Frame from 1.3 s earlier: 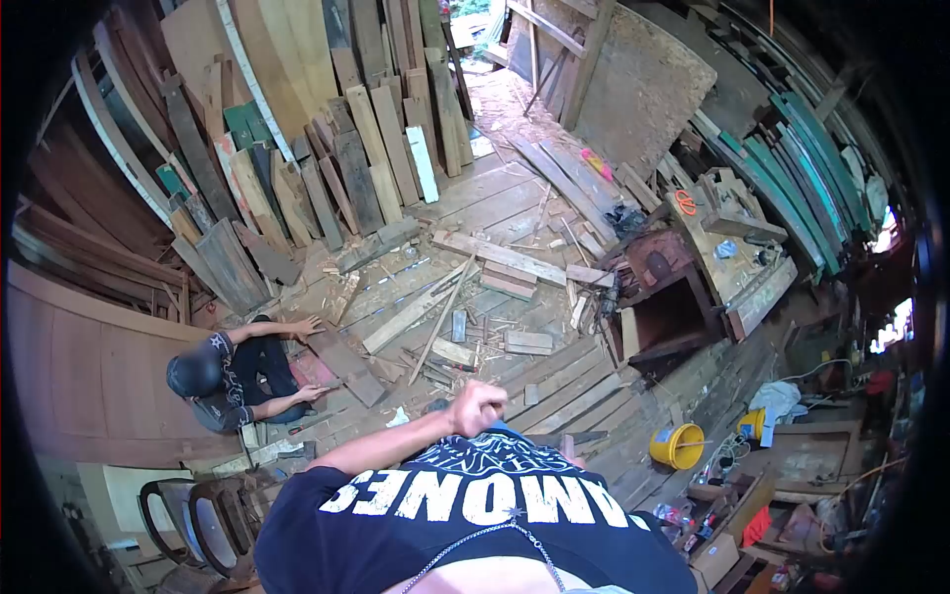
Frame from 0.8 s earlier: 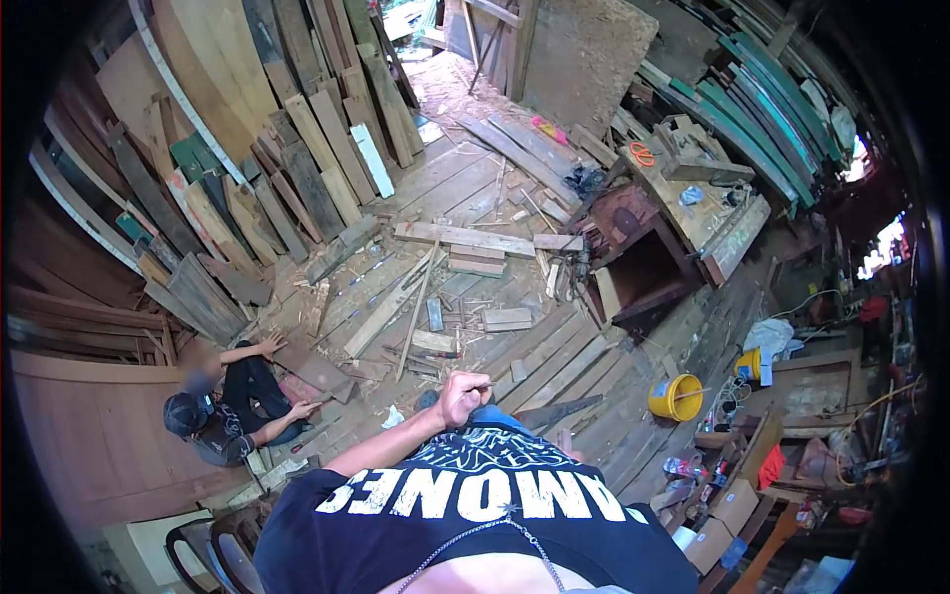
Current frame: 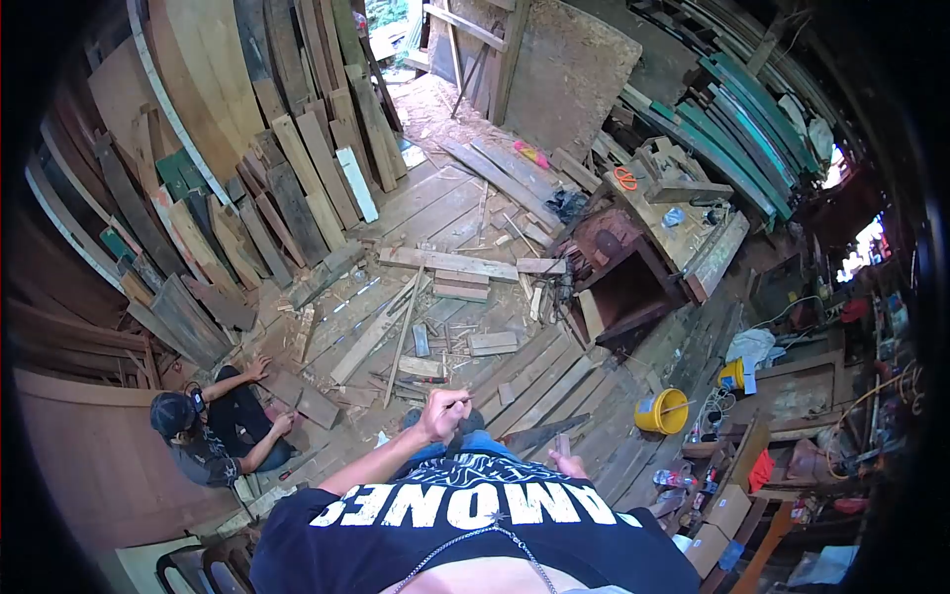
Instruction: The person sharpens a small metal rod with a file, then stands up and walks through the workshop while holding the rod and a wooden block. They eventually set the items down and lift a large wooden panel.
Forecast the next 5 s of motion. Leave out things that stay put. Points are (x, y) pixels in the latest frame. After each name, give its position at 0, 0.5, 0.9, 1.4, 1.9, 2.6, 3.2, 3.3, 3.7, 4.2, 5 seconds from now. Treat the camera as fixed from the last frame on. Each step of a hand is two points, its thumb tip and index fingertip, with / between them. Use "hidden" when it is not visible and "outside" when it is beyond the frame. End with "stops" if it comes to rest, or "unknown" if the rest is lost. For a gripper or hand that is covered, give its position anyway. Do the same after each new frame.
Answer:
small wooden block: (561, 448) (535, 478) (536, 457) (489, 429) (470, 445) (473, 417) (420, 389) (399, 402) (397, 504) (391, 547) outside
small metal rod: (465, 398) (415, 398) (428, 406) (467, 442) (495, 466) (522, 455) (513, 400) (505, 401) (458, 396) (424, 472) (319, 566)
left hand: (461, 406)/(461, 414) (406, 399)/(414, 414) (436, 412)/(428, 418) (480, 456)/(474, 444) (464, 461)/(455, 460) (472, 439)/(455, 442) (424, 418)/(412, 410) (412, 433)/(400, 428) (424, 520)/(414, 521) (419, 564)/(413, 562) outside
right hand: (549, 451)/(556, 465) (518, 476)/(524, 485) (520, 456)/(524, 472) (490, 416)/(478, 424) (489, 461)/(491, 470) (519, 452)/(519, 460) (510, 396)/(510, 402) (500, 396)/(502, 402) (454, 400)/(462, 397) (419, 470)/(425, 471) (315, 569)/(327, 567)

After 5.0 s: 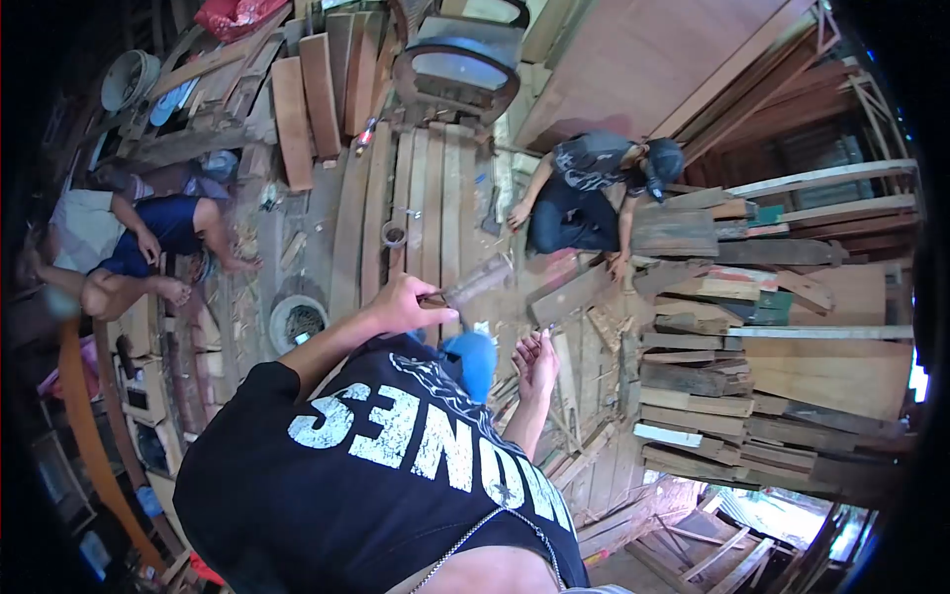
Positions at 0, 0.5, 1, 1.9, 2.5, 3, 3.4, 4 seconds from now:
small wooden block: (473, 284) (474, 179) (513, 68) outside outside outside outside outside
small metal rod: (545, 336) (559, 254) (562, 112) hidden hidden hidden hidden hidden
left hand: (453, 318)/(439, 306) (471, 205)/(457, 203) (523, 81)/(508, 85) outside outside outside outside outside
right hand: (549, 333)/(533, 335) (562, 249)/(551, 258) (563, 107)/(558, 115) (579, 19)/(579, 22) outside outside unknown

